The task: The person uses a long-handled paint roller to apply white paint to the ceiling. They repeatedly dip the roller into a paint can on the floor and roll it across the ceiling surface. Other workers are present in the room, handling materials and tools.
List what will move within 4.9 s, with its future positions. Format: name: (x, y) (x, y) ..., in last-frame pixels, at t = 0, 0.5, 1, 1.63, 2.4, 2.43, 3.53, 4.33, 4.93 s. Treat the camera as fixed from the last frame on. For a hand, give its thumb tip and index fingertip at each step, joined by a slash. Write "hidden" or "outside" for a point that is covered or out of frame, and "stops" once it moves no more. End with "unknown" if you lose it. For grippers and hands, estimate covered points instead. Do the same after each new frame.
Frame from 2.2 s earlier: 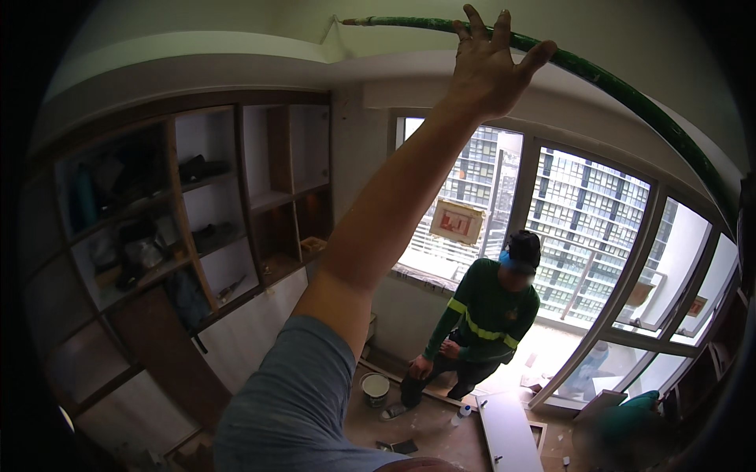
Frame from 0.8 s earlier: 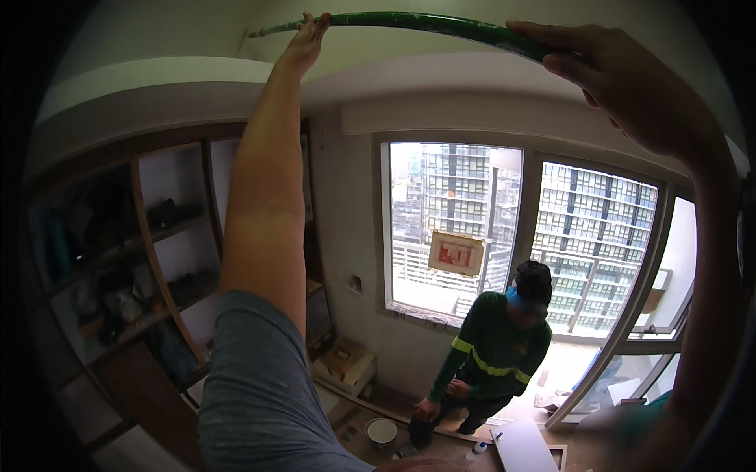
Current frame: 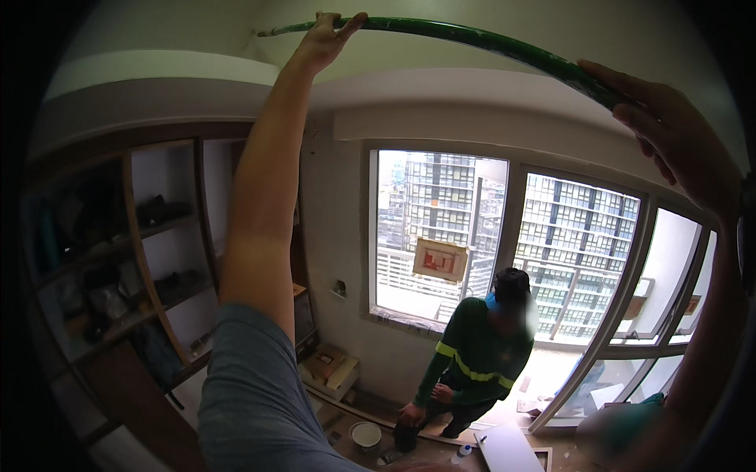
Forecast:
paint roller on long green pole: (402, 25) (604, 44) outside (377, 34) (514, 396) (511, 400) outside outside outside
left hand: (369, 17)/(337, 16) (567, 24)/(483, 0) outside (344, 26)/(311, 32) (532, 286)/(532, 265) (537, 339)/(534, 315) unknown

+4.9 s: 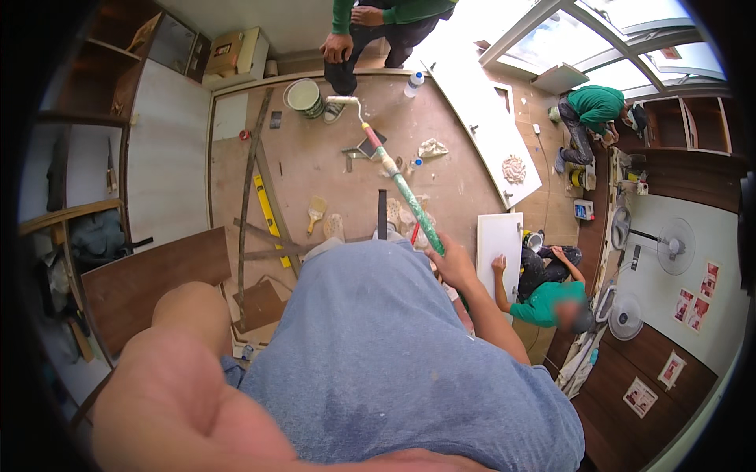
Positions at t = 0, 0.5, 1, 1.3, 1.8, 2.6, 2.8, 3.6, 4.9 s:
paint roller on long green pole: (413, 205) (423, 188) (424, 189) (416, 182) (359, 167) (341, 182) (334, 167) (328, 152) (323, 155)
right hand: (428, 251)/(437, 233) (440, 235)/(446, 217) (443, 232)/(447, 213) (433, 230)/(438, 210) (394, 222)/(396, 198) (362, 232)/(370, 220) (347, 206)/(356, 195) (333, 176)/(344, 172) (327, 184)/(336, 181)

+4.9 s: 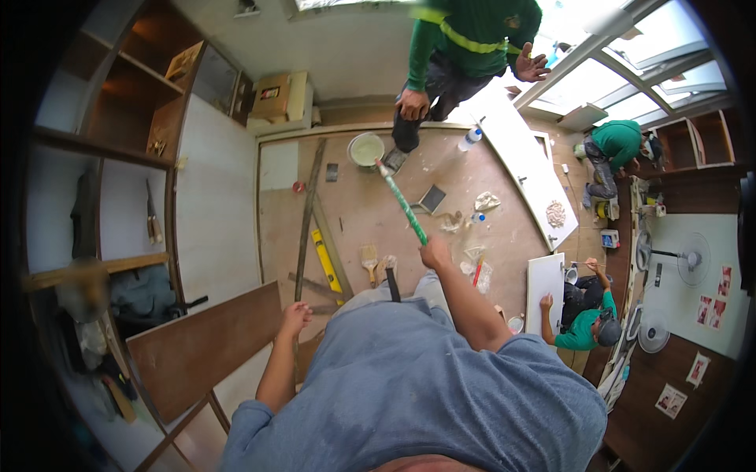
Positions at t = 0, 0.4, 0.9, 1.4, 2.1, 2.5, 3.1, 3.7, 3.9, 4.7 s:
paint roller on long green pole: (412, 219) (418, 228) (426, 257) (440, 266) (448, 261) (444, 262) (444, 259) (462, 275) (465, 275) (513, 289)
left hand: (305, 308)/(307, 305) (303, 303)/(305, 301) (316, 281)/(317, 281) (331, 289)/(331, 288) (351, 295)/(350, 293) (347, 298)/(347, 297) (348, 290)/(347, 290) (409, 239)/(407, 236) (435, 228)/(435, 227) (530, 270)/(525, 264)
right hand: (419, 248)/(425, 245) (423, 256)/(428, 252) (431, 283)/(437, 279) (446, 288)/(445, 289) (457, 286)/(457, 289) (454, 280)/(456, 286) (453, 286)/(453, 287) (491, 336)/(484, 313) (502, 347)/(495, 322) (515, 354)/(509, 336)

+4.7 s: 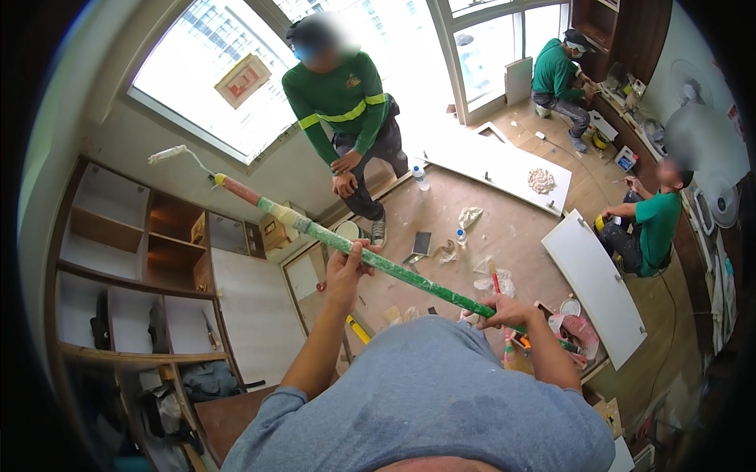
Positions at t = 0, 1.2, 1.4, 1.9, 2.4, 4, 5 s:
paint roller on long green pole: (390, 268) (396, 266) (396, 263) (395, 251) (383, 248) (362, 234) (505, 142)
left hand: (354, 243)/(366, 243) (373, 245)/(385, 241) (377, 243)/(388, 239) (392, 236)/(401, 226) (371, 227)/(392, 211) (340, 176)/(389, 152) (452, 51)/(478, 56)
right hand: (478, 332)/(467, 318) (485, 336)/(475, 320) (486, 336)/(475, 319) (487, 333)/(484, 317) (508, 325)/(496, 315) (490, 322)/(494, 311) (506, 308)/(514, 300)

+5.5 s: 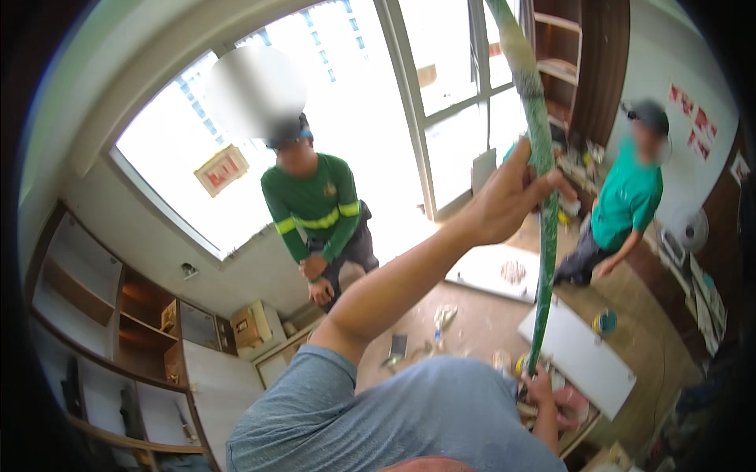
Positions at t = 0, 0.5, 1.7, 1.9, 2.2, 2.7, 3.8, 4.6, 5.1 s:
paint roller on long green pole: (549, 218) (529, 111) (511, 69) (527, 43) (544, 12) outside (589, 117) (529, 105) (510, 172)
left hand: (555, 168)/(555, 152) (536, 40)/(537, 36) (481, 6)/(469, 8) outside outside outside (627, 85)/(594, 46) (495, 10)/(464, 10) (489, 85)/(478, 81)
right hand: (523, 375)/(527, 367) (553, 334)/(553, 336) (576, 276)/(576, 247) (585, 240)/(586, 206) (593, 154)/(596, 110) (582, 71)/(576, 34) (591, 209)/(588, 176) (576, 277)/(577, 246) (559, 316)/(561, 288)

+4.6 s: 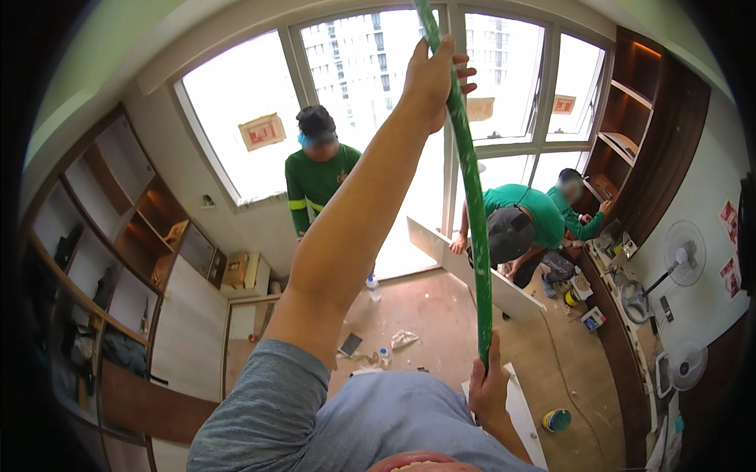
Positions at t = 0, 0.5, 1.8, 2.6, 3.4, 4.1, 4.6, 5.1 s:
paint roller on long green pole: (467, 153) (435, 220) (414, 139) (399, 87) outside (407, 91) (411, 161) (399, 108)
left hand: (449, 43)/(437, 42) (424, 124)/(429, 119) (383, 35)/(391, 43) (381, 4)/outside outside (391, 9)/outside (413, 131)/(382, 104) (400, 42)/(364, 22)
right hand: (478, 361)/(497, 330) (454, 389)/(473, 364) (451, 396)/(454, 383) (439, 351)/(452, 327) (409, 211)/(442, 160) (449, 365)/(465, 339) (450, 402)/(461, 382) (436, 372)/(448, 346)

